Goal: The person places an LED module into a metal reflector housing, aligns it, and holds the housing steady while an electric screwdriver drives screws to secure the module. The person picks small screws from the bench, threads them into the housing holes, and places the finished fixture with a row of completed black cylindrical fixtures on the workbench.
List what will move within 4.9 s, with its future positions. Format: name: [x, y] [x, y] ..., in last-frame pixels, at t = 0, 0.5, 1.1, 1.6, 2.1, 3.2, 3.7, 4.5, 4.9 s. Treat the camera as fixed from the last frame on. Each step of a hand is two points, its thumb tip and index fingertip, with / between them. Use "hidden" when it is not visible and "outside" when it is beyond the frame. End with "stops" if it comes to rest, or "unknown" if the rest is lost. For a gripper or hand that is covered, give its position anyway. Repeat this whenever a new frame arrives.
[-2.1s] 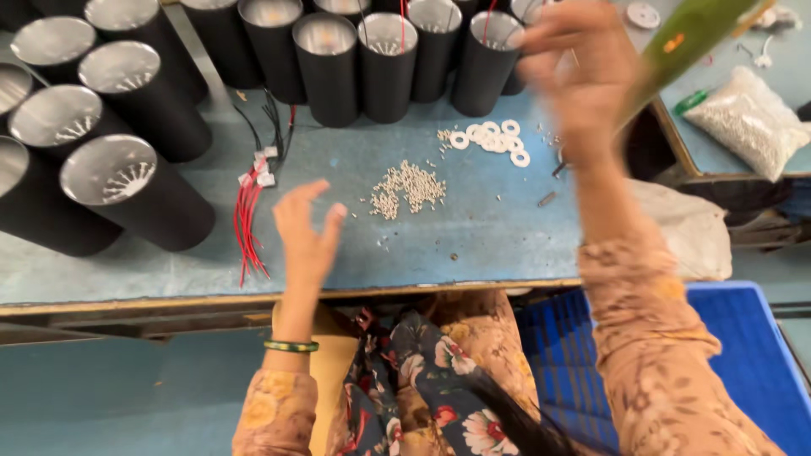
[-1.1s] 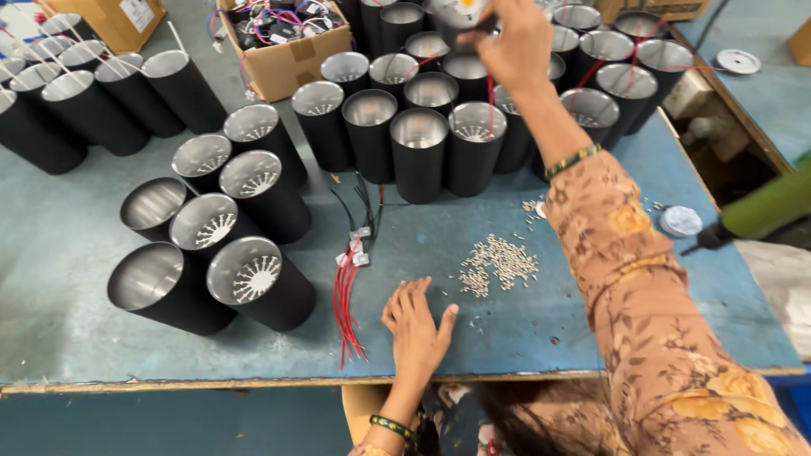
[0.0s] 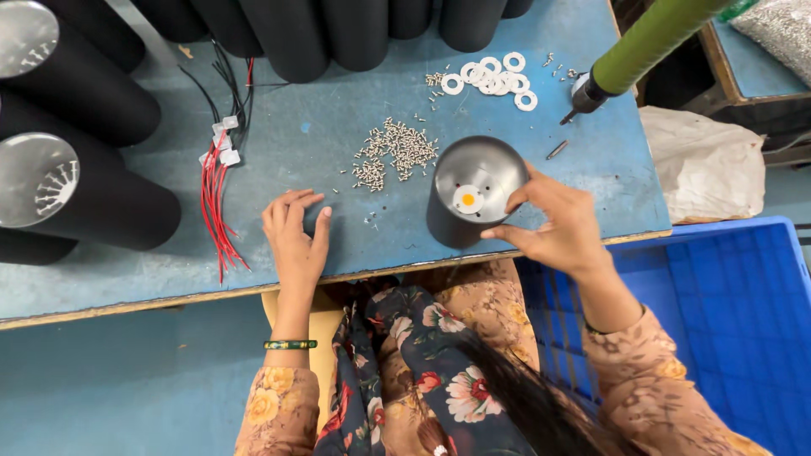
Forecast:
black cylindrical lamp housing with LED module: [475, 191] [468, 198] [459, 222] [468, 219] stops
green electric screwdriver: [649, 46] [649, 46] [649, 46] hidden hidden [539, 151] [548, 154] [509, 172] [509, 168]
left hand: [326, 213]/[318, 199] [329, 217]/[321, 204] [406, 266]/[360, 185] [485, 275]/[450, 190] [490, 270]/[449, 211] stops
right hand: [489, 231]/[514, 208] [474, 256]/[529, 171] [429, 283]/[466, 222] unknown

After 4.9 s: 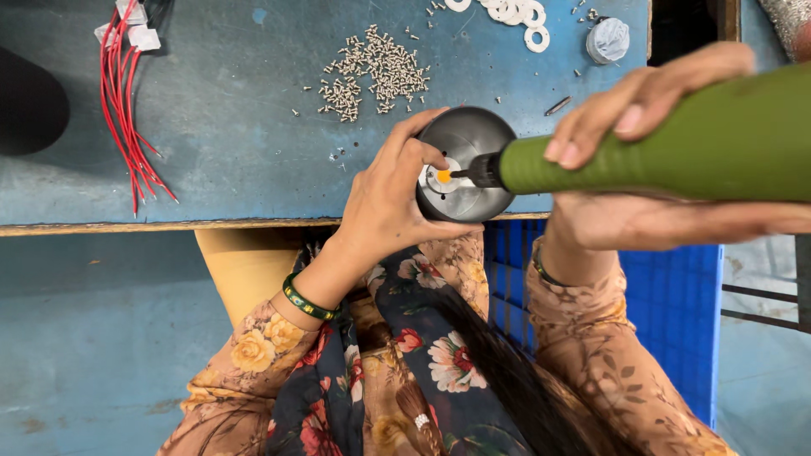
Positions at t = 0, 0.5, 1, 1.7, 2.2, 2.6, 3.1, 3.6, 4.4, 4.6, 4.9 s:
green electric screwdriver: [672, 149] [654, 136] [651, 134] [637, 123] [636, 117] [634, 95] [705, 96] [720, 100] [693, 111] [678, 108] [664, 106]
left hand: [471, 227]/[437, 161] [476, 230]/[439, 161] [479, 227]/[442, 155] [481, 227]/[444, 147] [477, 226]/[442, 148] [475, 226]/[438, 146] [474, 230]/[439, 142] [443, 258]/[439, 181] [424, 177]/[428, 174] stops
right hand: outside/[678, 95] [755, 237]/[705, 39] [777, 249]/[650, 82] [736, 226]/[692, 21] [761, 220]/[677, 22] [724, 189]/outside outside/[756, 31] outside/[801, 56] [777, 154]/[736, 50] [750, 154]/[712, 50] [729, 151]/[695, 51]

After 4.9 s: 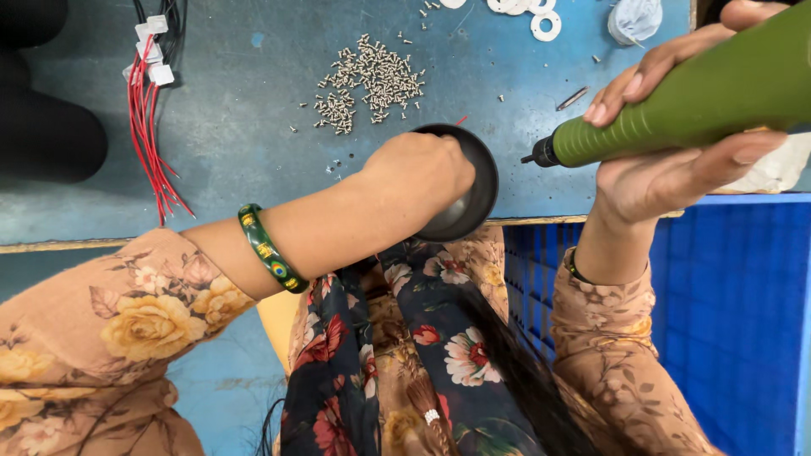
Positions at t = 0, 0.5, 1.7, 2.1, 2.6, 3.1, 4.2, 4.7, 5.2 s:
green electric screwdriver: [691, 101] [693, 99] [719, 98] [642, 23] stops
left hand: [430, 187]/[433, 181] [434, 187]/[440, 182] [409, 214]/[421, 198] [415, 201]/[415, 205] [421, 196]/[417, 202] [421, 201]/[417, 207] outside/[349, 442] outside/[305, 420] [432, 258]/[427, 131]
right hand: [765, 161]/[727, 33] [765, 160]/[729, 33] [779, 213]/[791, 106] outside outside outside outside/[801, 225] [771, 204]/[725, 171] [572, 108]/[552, 114]

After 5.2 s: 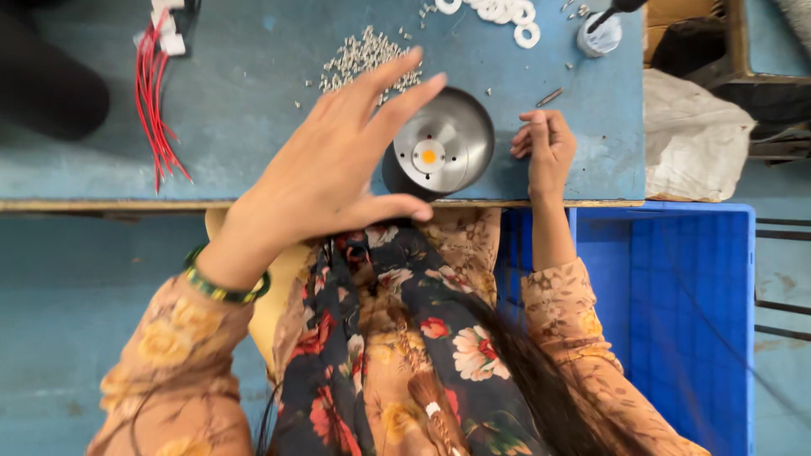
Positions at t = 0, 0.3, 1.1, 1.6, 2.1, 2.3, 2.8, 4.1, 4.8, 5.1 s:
green electric screwdriver: [621, 8] [621, 8] [621, 8] [621, 8] [621, 8] [621, 8] [621, 8] [690, 72] [683, 75] [675, 89]
left hand: [426, 219]/[430, 91] [441, 207]/[417, 86] [378, 192]/[364, 162] [386, 202]/[378, 173] [363, 182]/[341, 147] [348, 166]/[307, 126] [403, 214]/[416, 170] [403, 203]/[451, 149] [419, 174]/[424, 165] [431, 180]/[426, 176]
right hand: [545, 115]/[527, 121] [521, 178]/[509, 176] [373, 186]/[377, 181] [362, 191]/[362, 181] [410, 214]/[391, 202] [434, 253]/[402, 244] [772, 90]/[758, 89] [718, 54]/[723, 50] [696, 68]/[711, 63] [689, 72]/[706, 67]

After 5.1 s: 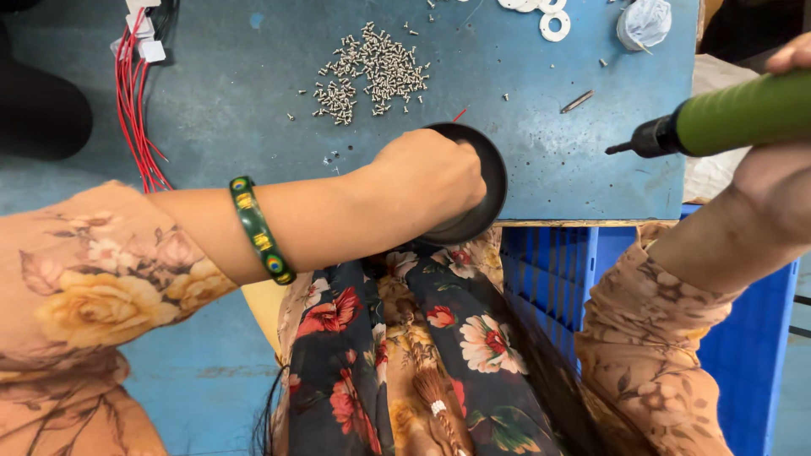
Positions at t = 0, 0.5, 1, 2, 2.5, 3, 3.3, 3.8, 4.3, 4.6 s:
green electric screwdriver: [735, 117] [739, 110] [739, 114] [745, 121] [757, 143] [768, 142] [721, 174] [628, 172] [678, 175] [668, 168]
left hand: [439, 195]/[434, 189] [443, 196]/[440, 194] [443, 185]/[440, 185] [429, 188]/[434, 180] [434, 190]/[437, 185] [403, 255]/[416, 199] [409, 218]/[409, 211] [414, 219]/[414, 214] [414, 227]/[410, 225] [414, 235]/[412, 233]
right hand: [755, 89]/[778, 84] [744, 94]/[776, 88] [731, 99]/[772, 92] [717, 110]/[768, 104] [723, 118]/[787, 112] [752, 118]/outside [709, 185]/[797, 193] [774, 202]/[695, 161] outside/[801, 66] outside/[707, 107]

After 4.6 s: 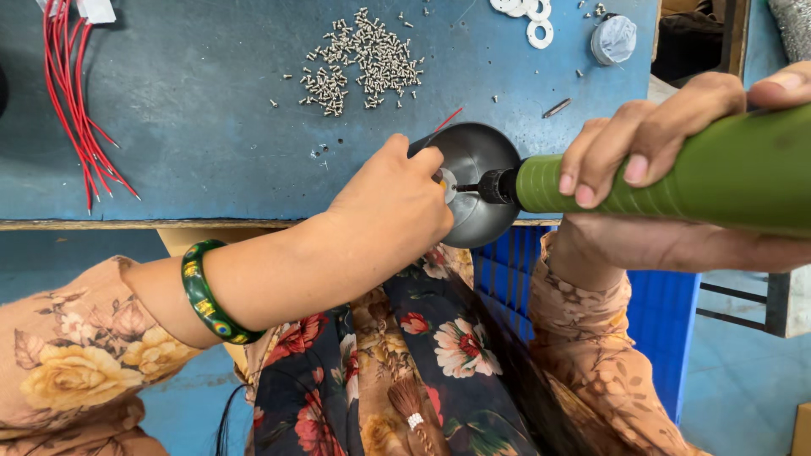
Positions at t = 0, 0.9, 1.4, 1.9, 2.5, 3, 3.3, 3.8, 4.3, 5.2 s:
green electric screwdriver: [678, 175] [701, 176] [693, 161] [704, 171] [681, 162] [699, 160] [716, 175] [697, 184] [660, 166] [644, 167]
left hand: [404, 233]/[401, 231] [403, 230]/[408, 222] [406, 220]/[407, 214] [412, 223]/[417, 213] [416, 222]/[417, 215] [409, 221]/[411, 209] [456, 214]/[446, 175] [357, 124]/[360, 123] [366, 176]/[372, 135] [349, 188]/[356, 146]
right hand: outside/[702, 122] outside/[761, 137] outside/[754, 75] outside/[748, 93] outside/[708, 83] outside/[793, 81] outside/[798, 169] outside/[760, 169] outside/[719, 89] outside/[685, 83]

